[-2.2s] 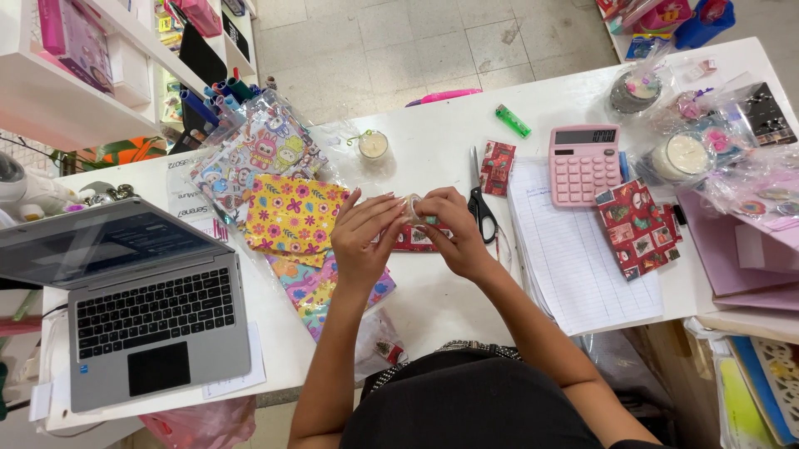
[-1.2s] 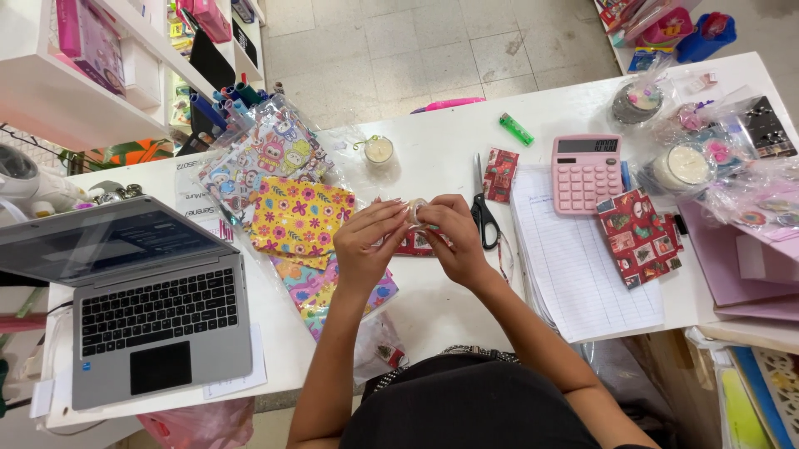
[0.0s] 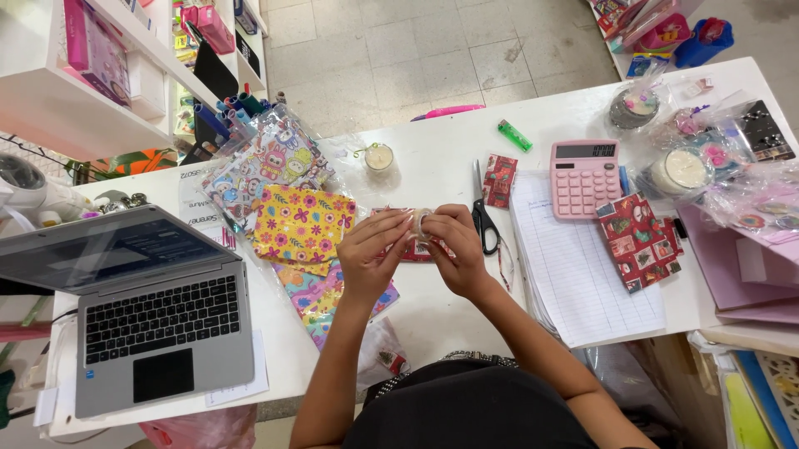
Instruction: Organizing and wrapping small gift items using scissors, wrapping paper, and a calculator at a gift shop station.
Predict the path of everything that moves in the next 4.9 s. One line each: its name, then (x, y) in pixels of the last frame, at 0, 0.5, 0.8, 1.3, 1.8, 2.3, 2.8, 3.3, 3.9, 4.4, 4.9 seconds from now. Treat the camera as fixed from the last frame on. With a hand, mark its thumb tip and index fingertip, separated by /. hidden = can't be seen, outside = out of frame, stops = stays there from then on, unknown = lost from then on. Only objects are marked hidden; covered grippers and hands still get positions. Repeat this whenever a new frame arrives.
left hand: (414, 231)/(415, 220) (417, 234)/(418, 225) (410, 228)/(414, 220) (414, 230)/(415, 220) (417, 232)/(413, 225) (416, 231)/(413, 232) (409, 223)/(410, 228) (425, 227)/(423, 217) (398, 216)/(400, 214) (418, 238)/(422, 233) (412, 242)/(417, 235)
right hand: (421, 238)/(417, 231) (426, 241)/(422, 234) (424, 243)/(420, 235) (427, 243)/(421, 234) (424, 244)/(422, 232) (425, 242)/(425, 234) (430, 241)/(430, 233) (432, 235)/(433, 228) (415, 245)/(418, 246) (419, 244)/(415, 213) (422, 244)/(403, 238)

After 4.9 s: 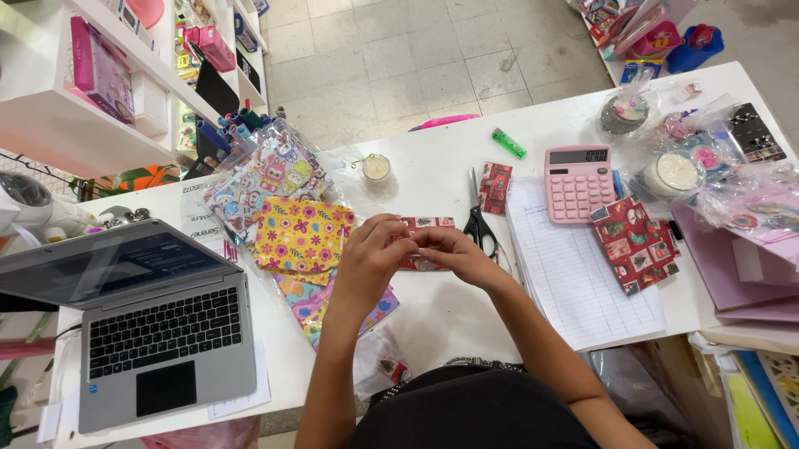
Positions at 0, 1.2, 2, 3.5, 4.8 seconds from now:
left hand: (411, 250)/(414, 243) (401, 244)/(406, 227) (404, 252)/(405, 239) (393, 260)/(379, 234) (399, 257)/(380, 236)
right hand: (420, 251)/(402, 247) (417, 222)/(412, 229) (405, 223)/(404, 232) (383, 236)/(390, 240) (418, 237)/(407, 229)

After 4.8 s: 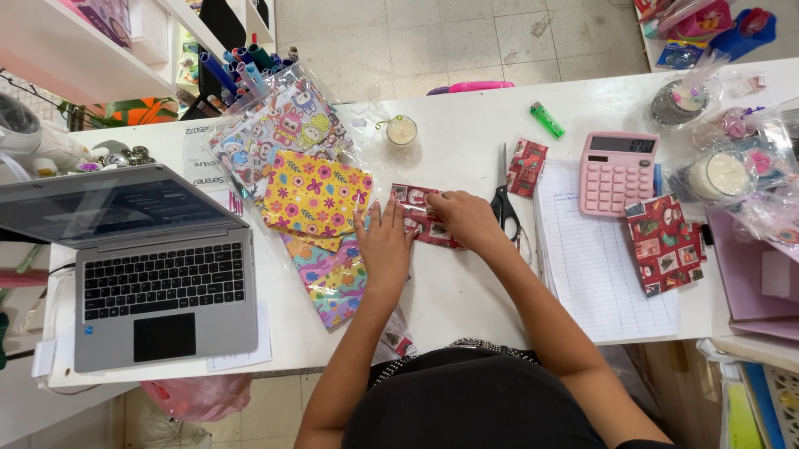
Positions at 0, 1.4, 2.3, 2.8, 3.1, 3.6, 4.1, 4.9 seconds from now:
left hand: (417, 230)/(399, 206) (419, 232)/(427, 207) (428, 231)/(434, 210) (426, 234)/(434, 209) (426, 234)/(434, 208) (433, 228)/(439, 206) (440, 230)/(445, 214) (439, 231)/(445, 216)
right hand: (440, 212)/(429, 202) (446, 212)/(442, 208) (452, 212)/(441, 202) (459, 224)/(456, 223) (458, 218)/(455, 217) (454, 221)/(454, 217) (460, 219)/(454, 210) (465, 213)/(468, 208)

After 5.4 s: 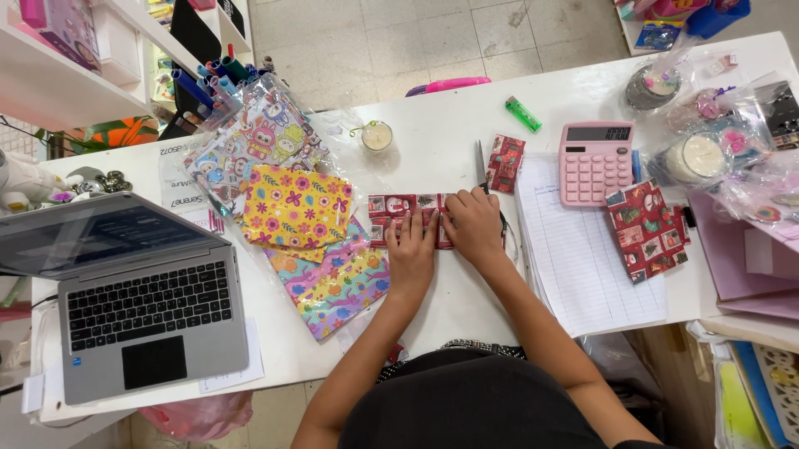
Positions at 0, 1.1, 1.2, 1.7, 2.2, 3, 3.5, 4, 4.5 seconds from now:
small roll of clear tape: hidden hidden hidden hidden hidden (432, 207) (430, 203) (421, 197) (421, 185)
black-handled scissors: (484, 191) (484, 191) (484, 191) (484, 191) (484, 191) (483, 194) (463, 190) (467, 214) (454, 213)
left hand: (430, 233)/(437, 215) (421, 239)/(426, 219) (425, 240)/(435, 217) (425, 242)/(436, 219) (441, 235)/(438, 221) (430, 212)/(422, 200) (424, 206)/(418, 198) (413, 198)/(409, 192) (414, 186)/(410, 176)
right hand: (446, 213)/(450, 208) (441, 213)/(431, 203) (443, 213)/(433, 202) (450, 212)/(441, 215) (459, 211)/(444, 198) (489, 223)/(491, 210) (473, 218)/(487, 202) (491, 209)/(467, 229) (468, 215)/(453, 228)

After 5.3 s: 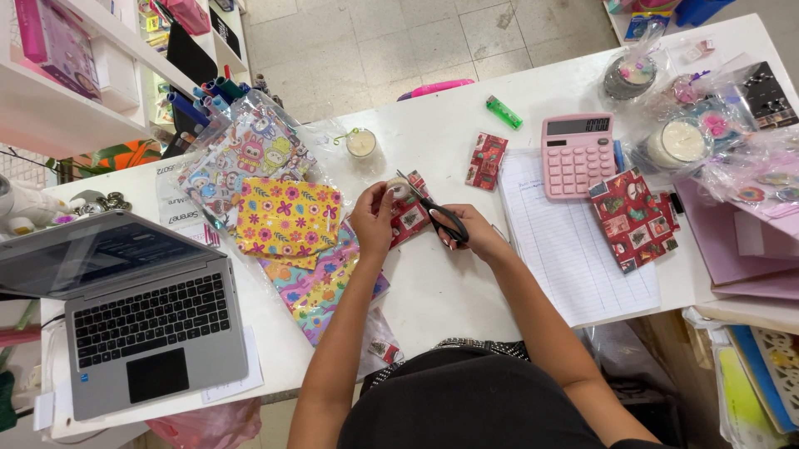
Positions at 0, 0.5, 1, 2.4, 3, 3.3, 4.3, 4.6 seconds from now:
folded red Christmas wrapping paper: (398, 215) (403, 214) (411, 255) (424, 265) (427, 249) (423, 253) (411, 252) (400, 232)
small roll of clear tape: (398, 190) (394, 194) (406, 231) hidden hidden hidden hidden hidden
black-handled scissors: (429, 207) (453, 177) stops
left hand: (390, 190)/(387, 185) (381, 189)/(387, 187) (394, 229)/(399, 225) (407, 240)/(407, 216) (401, 225)/(400, 218) (401, 221)/(401, 217) (394, 213)/(395, 211) (398, 211)/(397, 207)
right hand: (430, 211)/(433, 225) (461, 200)/(460, 185) (425, 263)/(412, 235) (418, 258)/(409, 238) (427, 227)/(418, 203) (431, 222)/(422, 200) (423, 218)/(420, 213) (421, 205)/(425, 198)

